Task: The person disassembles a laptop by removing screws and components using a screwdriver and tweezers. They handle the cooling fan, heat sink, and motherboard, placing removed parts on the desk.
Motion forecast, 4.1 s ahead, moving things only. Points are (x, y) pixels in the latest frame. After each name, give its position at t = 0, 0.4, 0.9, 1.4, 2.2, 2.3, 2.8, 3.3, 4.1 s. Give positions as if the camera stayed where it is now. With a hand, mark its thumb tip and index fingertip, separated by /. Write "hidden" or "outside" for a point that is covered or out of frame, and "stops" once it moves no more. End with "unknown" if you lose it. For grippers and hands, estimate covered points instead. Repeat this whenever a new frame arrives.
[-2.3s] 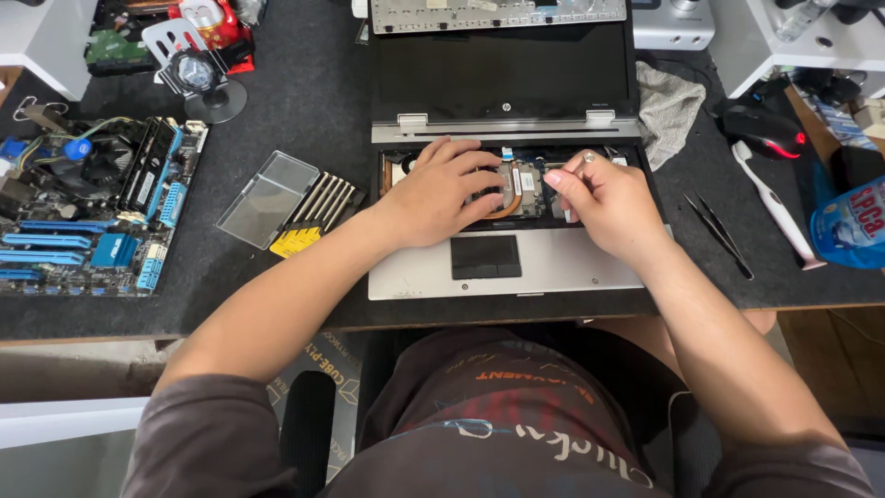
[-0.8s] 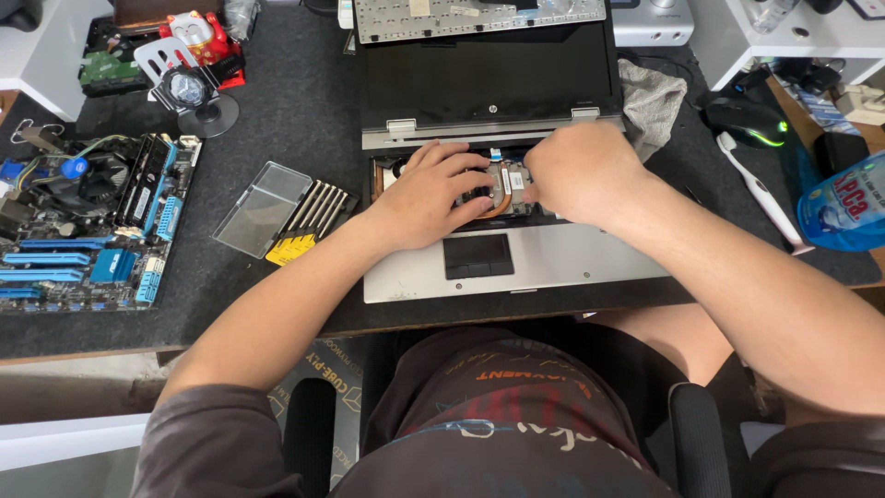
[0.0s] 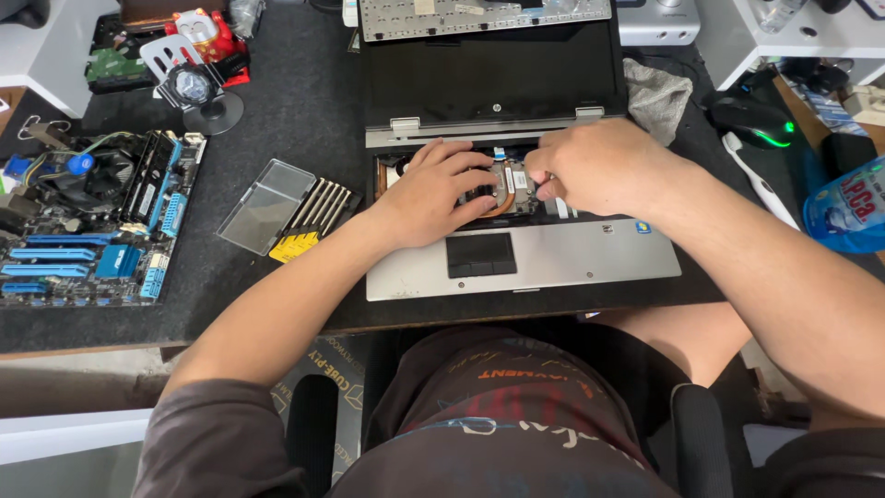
thin metal precision screwdriver: (543, 183) (545, 181) (546, 178) (554, 183) (559, 175) (560, 173) (570, 171) (642, 201) (636, 209)
left hand: (490, 200)/(495, 181) (490, 200)/(495, 181) (490, 200)/(495, 182) (490, 200)/(494, 182) (490, 200)/(495, 182) (490, 200)/(495, 182) (489, 199)/(497, 185) (523, 209)/(524, 203) (234, 180)/(237, 178)
right hand: (538, 195)/(552, 191) (521, 202)/(552, 186) (546, 187)/(561, 188) (548, 196)/(564, 193) (551, 186)/(569, 187) (552, 181)/(569, 185) (554, 184)/(563, 177) (621, 193)/(628, 193) (625, 200)/(632, 204)

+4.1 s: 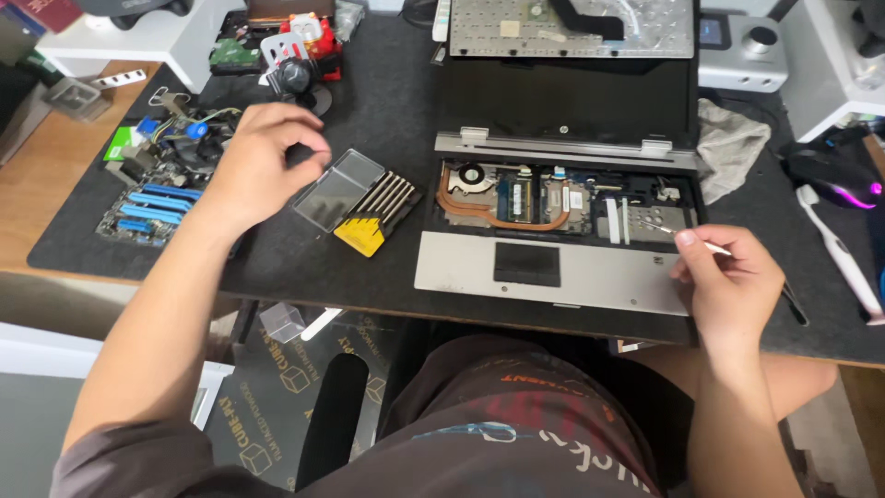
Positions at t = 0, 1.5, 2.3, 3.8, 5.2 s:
thin metal precision screwdriver: (696, 242) (604, 156) (595, 158) hidden hidden
left hand: (322, 159)/(325, 158) (522, 213)/(524, 184) (517, 205)/(520, 187) stops
right hand: (685, 231)/(691, 236) (604, 161)/(613, 156) (600, 162)/(603, 161) (580, 165)/(608, 158) (591, 167)/(601, 159)

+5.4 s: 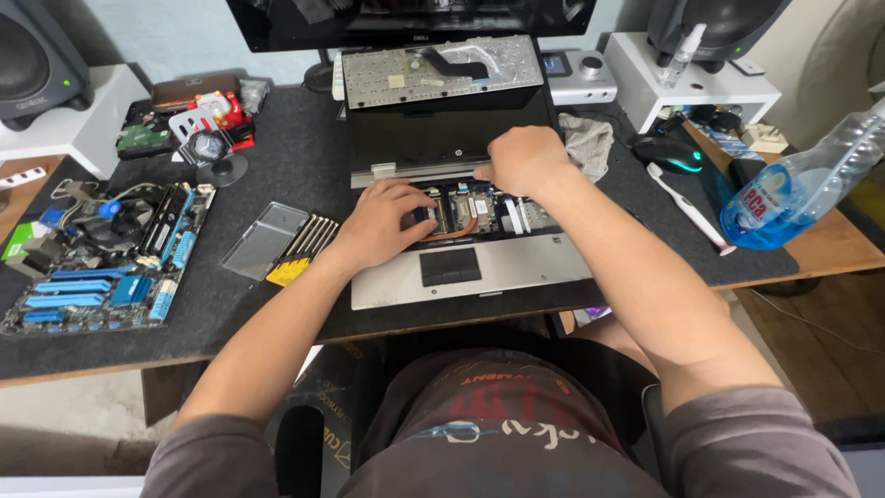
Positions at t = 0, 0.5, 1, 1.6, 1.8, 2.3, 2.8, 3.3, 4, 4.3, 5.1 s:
silver HP laptop: (462, 184) (462, 184) (462, 184) (462, 184) (462, 184) (462, 184) (462, 184) (462, 184) (462, 184) (462, 184) (466, 208)
thin metal precision screwdriver: hidden hidden hidden hidden hidden (490, 168) (515, 154) (615, 228) (615, 223) (616, 224) hidden
left hand: (432, 221)/(435, 206) (432, 222)/(435, 206) (432, 221)/(435, 205) (432, 222)/(435, 207) (432, 222)/(436, 206) (477, 190)/(474, 186) (483, 193)/(476, 185) (371, 164)/(369, 161) (316, 202)/(314, 199) (434, 219)/(420, 181) (461, 277)/(433, 223)
right hand: (480, 176)/(502, 165) (485, 173)/(499, 161) (486, 173)/(511, 167) (490, 177)/(500, 169) (486, 174)/(511, 166) (498, 172)/(504, 170) (510, 165)/(515, 156) (605, 225)/(611, 226) (608, 217)/(618, 223) (608, 218)/(614, 224) (580, 220)/(599, 221)

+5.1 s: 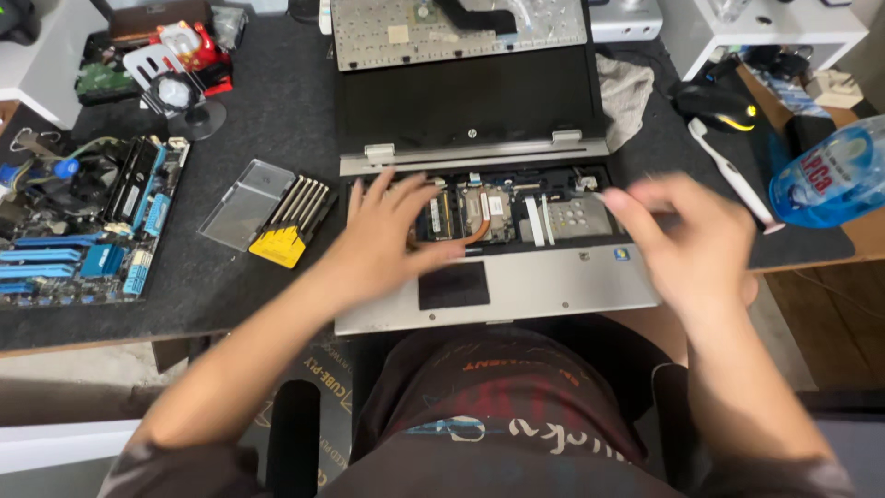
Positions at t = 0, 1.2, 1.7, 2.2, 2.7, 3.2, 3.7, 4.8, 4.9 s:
thin metal precision screwdriver: hidden (505, 158) (517, 154) (636, 177) (632, 191) (629, 188) (634, 207) hidden hidden
left hand: (465, 256)/(436, 190) (501, 236)/(487, 187) (483, 198)/(469, 146) (219, 206)/(221, 210) (265, 238)/(259, 237) (255, 234)/(259, 225) (242, 208)/(230, 205) (476, 191)/(478, 184) (476, 193)/(480, 188)
right hand: (608, 194)/(631, 196) (516, 163)/(521, 160) (511, 164)/(525, 157) (633, 170)/(639, 163) (637, 193)/(640, 183) (636, 192)/(639, 186) (652, 175)/(656, 174) (511, 173)/(520, 167) (509, 174)/(520, 168)

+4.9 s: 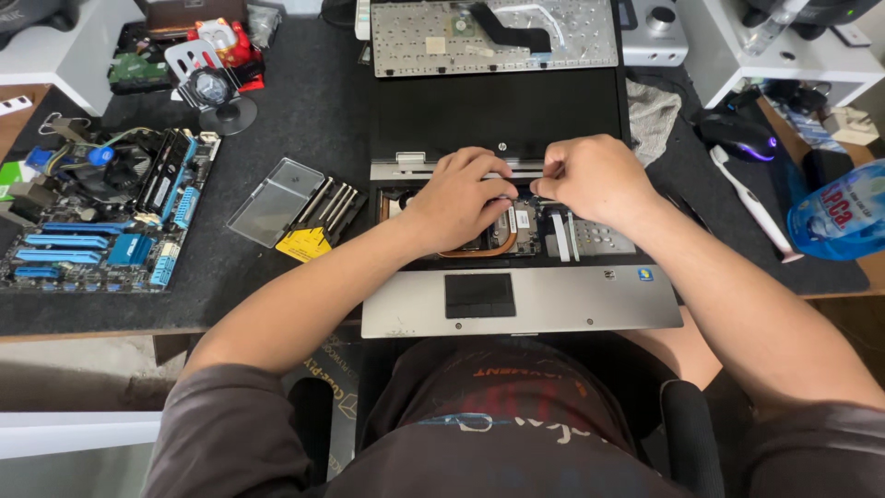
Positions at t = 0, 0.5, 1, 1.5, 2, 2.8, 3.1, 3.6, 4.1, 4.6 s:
thin metal precision screwdriver: (532, 173) (528, 176) (530, 178) (528, 175) (533, 181) (528, 178) (529, 179) (532, 180) (536, 181) (545, 203)
left hand: (505, 203)/(508, 199) (502, 204)/(503, 201) (502, 206)/(504, 201) (502, 206)/(504, 201) (502, 207)/(505, 201) (502, 206)/(505, 200) (502, 206)/(504, 201) (501, 206)/(505, 201) (517, 241)/(514, 205) (518, 247)/(515, 207)
right hand: (540, 187)/(550, 181) (531, 180)/(540, 177) (531, 187)/(546, 187) (527, 182)/(550, 184) (532, 192)/(546, 185) (527, 186)/(544, 183) (521, 178)/(562, 182) (529, 181)/(554, 181) (535, 187)/(552, 186) (543, 212)/(558, 216)

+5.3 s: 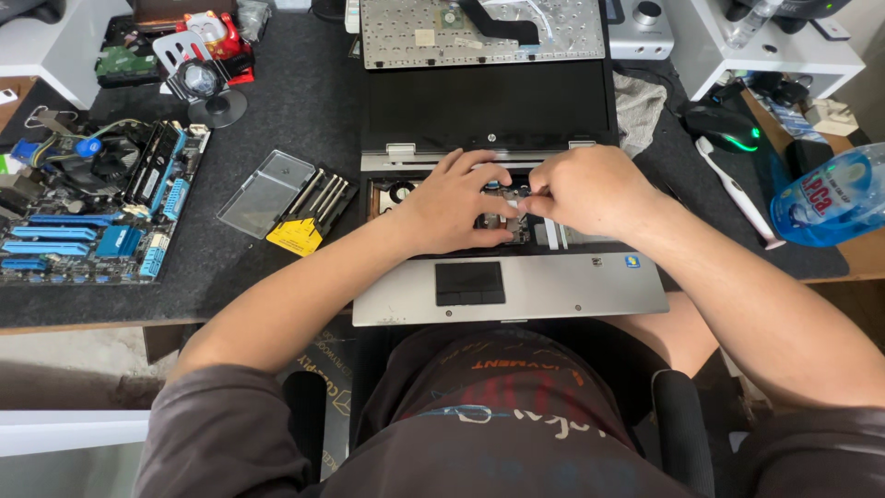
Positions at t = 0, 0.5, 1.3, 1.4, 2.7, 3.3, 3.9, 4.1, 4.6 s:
thin metal precision screwdriver: (531, 195) (522, 197) (525, 198) (526, 200) (520, 196) stops
right hand: (532, 201)/(546, 206) (525, 201)/(542, 208) (525, 200)/(545, 214) (524, 205)/(543, 215) (520, 211)/(546, 206) (511, 213)/(544, 207) (512, 209)/(545, 200) (501, 216)/(539, 206) (511, 218)/(546, 200)

